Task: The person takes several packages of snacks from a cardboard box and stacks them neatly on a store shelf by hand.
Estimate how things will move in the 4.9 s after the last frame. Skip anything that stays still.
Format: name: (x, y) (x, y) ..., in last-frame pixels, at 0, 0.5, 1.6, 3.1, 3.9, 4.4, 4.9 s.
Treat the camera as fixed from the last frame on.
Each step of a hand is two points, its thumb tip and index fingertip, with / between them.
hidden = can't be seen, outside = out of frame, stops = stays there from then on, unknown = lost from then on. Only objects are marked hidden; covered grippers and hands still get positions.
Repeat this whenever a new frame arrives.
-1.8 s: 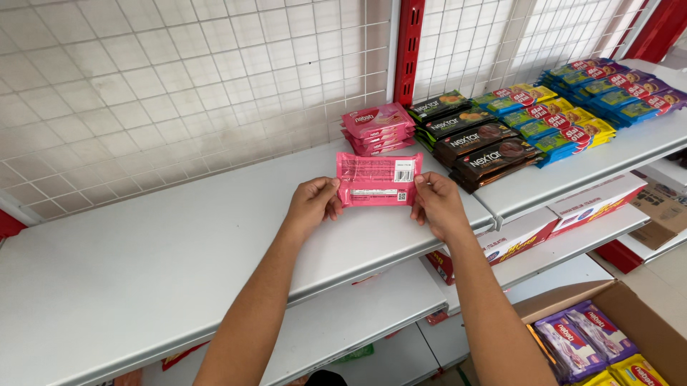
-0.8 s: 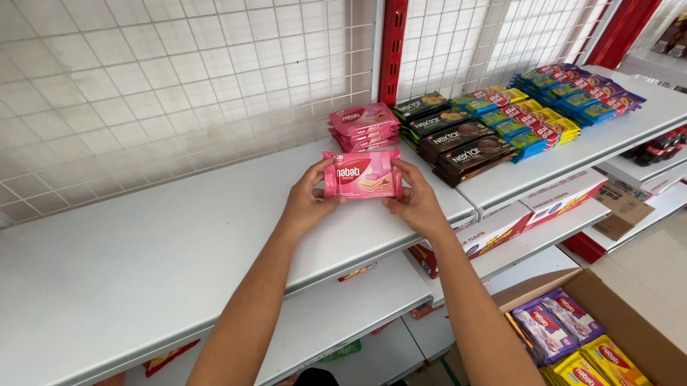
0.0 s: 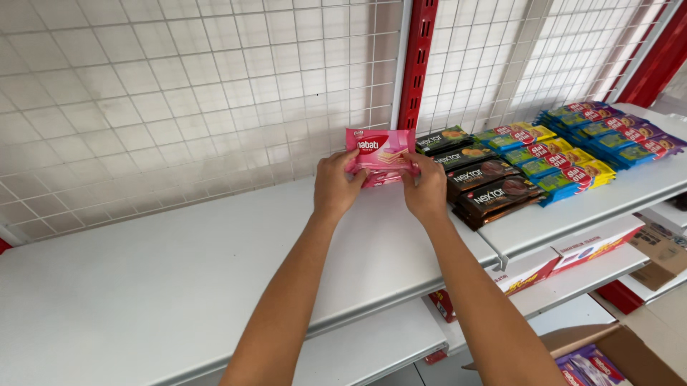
left hand: (367, 169)/(360, 150) (369, 160)/(358, 153) (361, 168)/(357, 153) outside outside outside (575, 366)/(583, 366)
right hand: (403, 171)/(404, 154) (398, 158)/(402, 147) (414, 168)/(414, 156) outside outside outside outside

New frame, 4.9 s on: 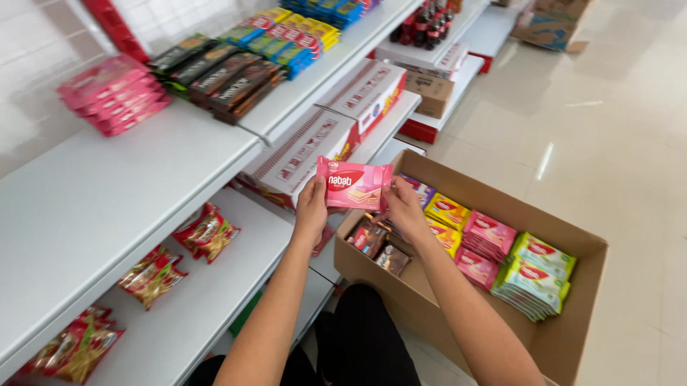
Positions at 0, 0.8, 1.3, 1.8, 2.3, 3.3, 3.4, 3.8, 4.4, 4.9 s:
pink Nabati wafer pack: (354, 186) (106, 159) (115, 166) (111, 168) (114, 163) (103, 165) (104, 162) (106, 114) (92, 71) (79, 70)
left hand: (322, 176)/(331, 175) (44, 170)/(55, 155) (62, 182)/(67, 168) (55, 198)/(54, 172) (48, 187)/(67, 184) (42, 186)/(45, 167) (53, 186)/(40, 164) (8, 143)/(17, 139) (58, 157)/(64, 153) (54, 157)/(62, 154)
right hand: (385, 185)/(378, 179) (143, 141)/(127, 141) (145, 144)/(138, 137) (143, 147)/(129, 134) (144, 146)/(142, 152) (122, 184)/(116, 139) (123, 182)/(117, 134) (127, 135)/(121, 89) (111, 76)/(105, 50) (109, 73)/(92, 65)

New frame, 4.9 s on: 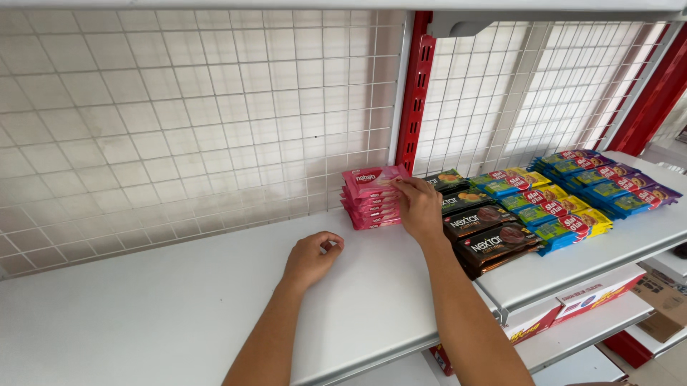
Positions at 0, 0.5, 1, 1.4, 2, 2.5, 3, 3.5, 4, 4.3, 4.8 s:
pink Nabati wafer pack: hidden hidden hidden outside outside outside outside outside outside (514, 381) (370, 283)
left hand: (338, 247)/(340, 244) (339, 250)/(342, 245) (358, 262)/(362, 255) outside outside outside outside outside outside (491, 376)/(506, 363) (325, 281)/(335, 267)
right hand: (402, 194)/(394, 184) (402, 196)/(396, 183) (439, 262)/(431, 257) outside outside outside outside outside outside outside/(566, 376) (419, 290)/(412, 278)

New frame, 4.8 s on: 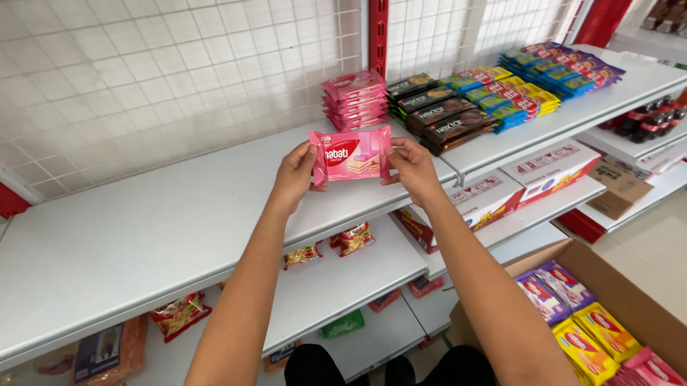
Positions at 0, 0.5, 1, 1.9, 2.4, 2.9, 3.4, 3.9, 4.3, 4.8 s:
pink Nabati wafer pack: (351, 155) (345, 149) (343, 153) (351, 150) (347, 150) (355, 129) (352, 78) stops
left hand: (315, 148)/(322, 140) (311, 146)/(318, 138) (305, 151)/(315, 141) (314, 151)/(321, 156) (314, 153)/(320, 141) (308, 147)/(308, 138) (310, 158)/(313, 160) (308, 160)/(311, 160) (308, 160)/(312, 160) (344, 170)/(347, 165)
right hand: (386, 149)/(381, 142) (376, 143)/(373, 139) (376, 153)/(369, 140) (380, 141)/(373, 146) (357, 170)/(370, 128) (366, 150)/(383, 114) (366, 91)/(371, 66) (367, 85)/(362, 75) (365, 86)/(365, 68) (432, 169)/(423, 167)

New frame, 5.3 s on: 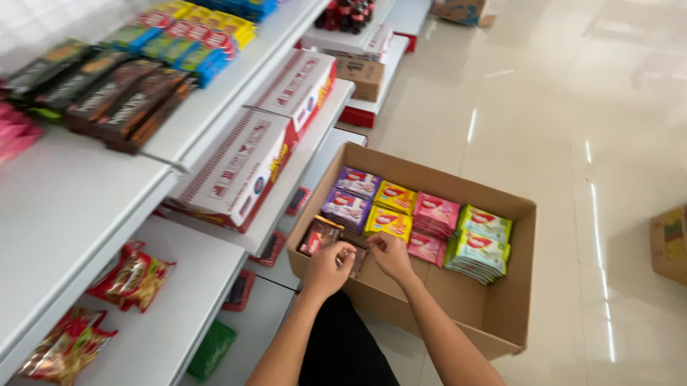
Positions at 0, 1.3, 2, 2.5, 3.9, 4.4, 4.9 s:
pink Nabati wafer pack: (426, 248) (424, 240) (414, 242) (335, 219) outside outside outside
left hand: (352, 257)/(354, 252) (390, 260)/(390, 261) (392, 248)/(376, 231) (303, 212)/(301, 200) outside outside outside
right hand: (372, 245)/(368, 242) (424, 266)/(426, 246) (421, 271)/(418, 241) (368, 216)/(363, 194) outside outside outside

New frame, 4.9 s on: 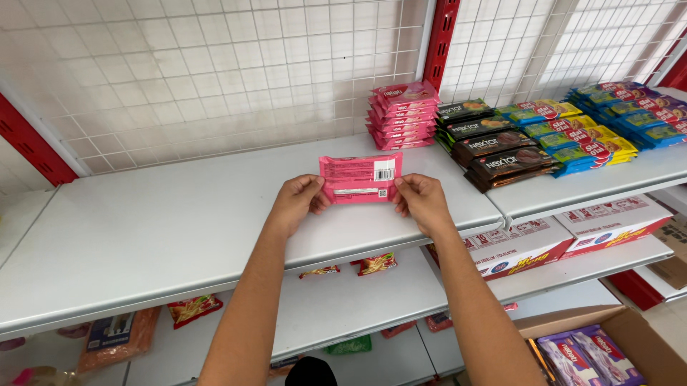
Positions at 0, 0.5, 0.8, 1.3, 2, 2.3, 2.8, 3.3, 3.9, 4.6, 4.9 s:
pink Nabati wafer pack: (360, 179) (360, 181) (362, 179) (364, 184) (397, 173) (423, 160) (424, 153) (423, 87) (405, 83) (411, 84) (411, 84)
left hand: (322, 180)/(329, 185) (322, 180)/(328, 189) (321, 179)/(328, 180) (326, 191)/(334, 172) (373, 195)/(373, 162) (402, 182)/(403, 154) (397, 177)/(402, 145) (396, 115)/(399, 94) (394, 103)/(395, 93) (391, 116)/(385, 97) (473, 176)/(479, 169)
right hand: (397, 180)/(391, 186) (396, 183)/(390, 189) (398, 178)/(390, 181) (391, 196)/(397, 170) (415, 196)/(416, 171) (441, 182)/(442, 163) (439, 176)/(442, 156) (439, 113)/(444, 95) (431, 103)/(424, 90) (455, 117)/(451, 109) (515, 190)/(508, 185)

